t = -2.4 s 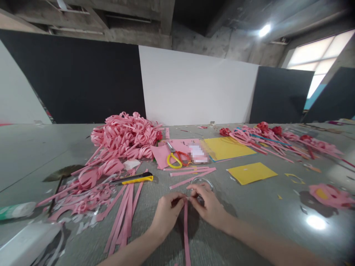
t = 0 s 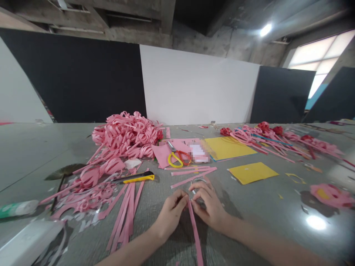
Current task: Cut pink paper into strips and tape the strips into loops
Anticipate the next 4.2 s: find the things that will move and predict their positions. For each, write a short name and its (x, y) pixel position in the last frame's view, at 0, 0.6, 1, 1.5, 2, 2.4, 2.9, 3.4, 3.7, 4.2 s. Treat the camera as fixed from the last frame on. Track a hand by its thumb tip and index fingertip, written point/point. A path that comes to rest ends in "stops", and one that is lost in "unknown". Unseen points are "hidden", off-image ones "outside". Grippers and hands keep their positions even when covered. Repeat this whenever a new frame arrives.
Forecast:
pink paper strip: (195, 232) (195, 232) (194, 232) (195, 222) (185, 186) (201, 224) (201, 220) (200, 233) (200, 232) (197, 231)
white tape roll: (201, 186) (202, 188) (203, 189) (210, 185) (216, 184) (213, 184) (209, 185) (205, 190) (206, 187) (208, 186)
left hand: (189, 194)/(186, 205) (186, 191)/(184, 202) (186, 192)/(182, 202) (180, 187)/(187, 189) (183, 205)/(187, 188) (191, 230)/(204, 208) (192, 229)/(207, 212) (185, 193)/(184, 196) (184, 193)/(177, 196) (186, 194)/(186, 198)
right hand: (195, 201)/(195, 203) (191, 208)/(193, 202) (191, 210)/(192, 204) (196, 191)/(202, 187) (205, 181)/(206, 183) (199, 188)/(204, 188) (196, 194)/(203, 192) (190, 210)/(192, 206) (196, 198)/(190, 195) (200, 190)/(191, 188)

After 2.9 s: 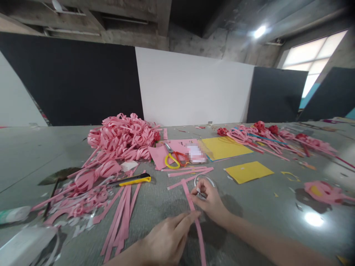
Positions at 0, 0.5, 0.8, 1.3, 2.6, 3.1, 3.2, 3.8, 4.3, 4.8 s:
pink paper strip: (197, 222) (195, 234) (195, 233) (193, 232) (185, 234) (185, 234) (185, 234) (185, 234) (184, 234) (182, 232)
white tape roll: (205, 186) (201, 191) (201, 188) (204, 187) (200, 189) (200, 189) (200, 189) (201, 188) (199, 189) (199, 191)
left hand: (188, 231)/(203, 213) (181, 194)/(180, 197) (180, 194)/(173, 198) (182, 196)/(182, 200) (186, 207)/(187, 209) (187, 207)/(187, 210) (187, 206)/(187, 210) (182, 206)/(185, 211) (182, 207)/(182, 212) (181, 195)/(177, 203)
right hand: (192, 195)/(199, 193) (186, 211)/(187, 208) (192, 199)/(186, 197) (195, 191)/(187, 189) (191, 201)/(186, 187) (191, 201)/(185, 188) (191, 201)/(185, 189) (190, 203)/(189, 207) (191, 207)/(190, 214) (191, 208)/(188, 206)

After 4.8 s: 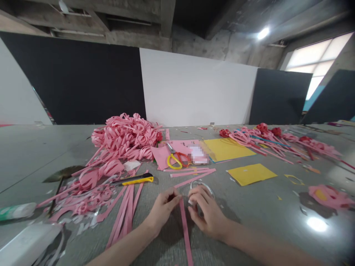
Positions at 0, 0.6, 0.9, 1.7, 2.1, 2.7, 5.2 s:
pink paper strip: (186, 232) (194, 232) (187, 226) (195, 168) (194, 170) (194, 170) hidden
left hand: (184, 195)/(180, 204) (182, 195)/(179, 206) (182, 192)/(184, 199) (191, 168)/(188, 164) (176, 176)/(173, 175) (184, 181)/(187, 173) (143, 178)/(135, 182)
right hand: (195, 208)/(191, 207) (192, 208)/(189, 208) (194, 196)/(192, 198) (193, 197)/(190, 198) (193, 199)/(190, 199) (194, 201)/(189, 199) (192, 207)/(186, 201)

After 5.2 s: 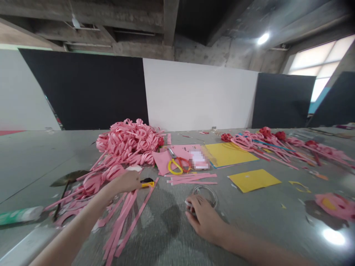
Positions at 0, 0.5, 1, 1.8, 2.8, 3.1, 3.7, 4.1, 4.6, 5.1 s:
white tape roll: (205, 197) (204, 197) (205, 197) (211, 196) (209, 196) (210, 196) (213, 193) (208, 192) stops
pink paper strip: (138, 216) hidden hidden (191, 231) (196, 225) (197, 227) (189, 228) (189, 231) stops
right hand: (192, 213)/(186, 207) (191, 213)/(186, 207) (192, 214)/(186, 208) (194, 199)/(195, 197) (195, 200)/(197, 197) (192, 203)/(195, 199) (198, 191)/(192, 189) (196, 195)/(190, 183) (194, 197)/(193, 182) (194, 197)/(193, 184)

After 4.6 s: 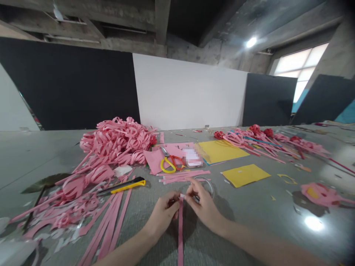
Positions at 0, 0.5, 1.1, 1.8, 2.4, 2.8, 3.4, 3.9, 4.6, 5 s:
pink paper strip: (181, 231) (181, 232) (182, 233) (179, 234) (185, 236) (182, 231) (188, 228) (180, 194) (193, 221) (189, 226)
left hand: (183, 200)/(185, 202) (184, 200)/(186, 204) (180, 203)/(185, 203) (181, 198)/(180, 205) (181, 205)/(181, 210) (175, 193)/(172, 202) (177, 189)/(177, 187) (182, 199)/(183, 193) (186, 216)/(195, 210) (173, 188)/(174, 192)
right hand: (187, 195)/(186, 179) (188, 195)/(186, 181) (190, 195)/(186, 187) (188, 199)/(184, 197) (188, 205)/(187, 210) (191, 207)/(189, 209) (188, 204)/(189, 200) (196, 188)/(196, 188) (188, 196)/(197, 193) (183, 206)/(189, 201)

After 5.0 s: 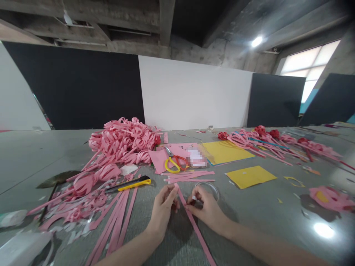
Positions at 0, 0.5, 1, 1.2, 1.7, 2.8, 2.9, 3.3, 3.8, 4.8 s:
pink paper strip: (194, 225) (189, 230) (184, 232) (184, 233) (184, 235) (182, 235) (182, 235) (184, 234) (182, 235) (176, 232)
left hand: (178, 187)/(179, 191) (184, 191)/(183, 201) (189, 199)/(190, 205) (189, 199)/(189, 204) (189, 202)/(190, 205) (187, 201)/(188, 203) (186, 200)/(187, 204) (185, 199)/(187, 204) (186, 201)/(186, 209) (180, 190)/(177, 200)
right hand: (188, 205)/(194, 201) (197, 192)/(193, 191) (194, 196)/(187, 191) (193, 197)/(190, 177) (192, 198)/(190, 180) (195, 197)/(187, 186) (194, 199)/(187, 187) (192, 200)/(188, 199) (193, 204)/(190, 208) (194, 213)/(190, 220)

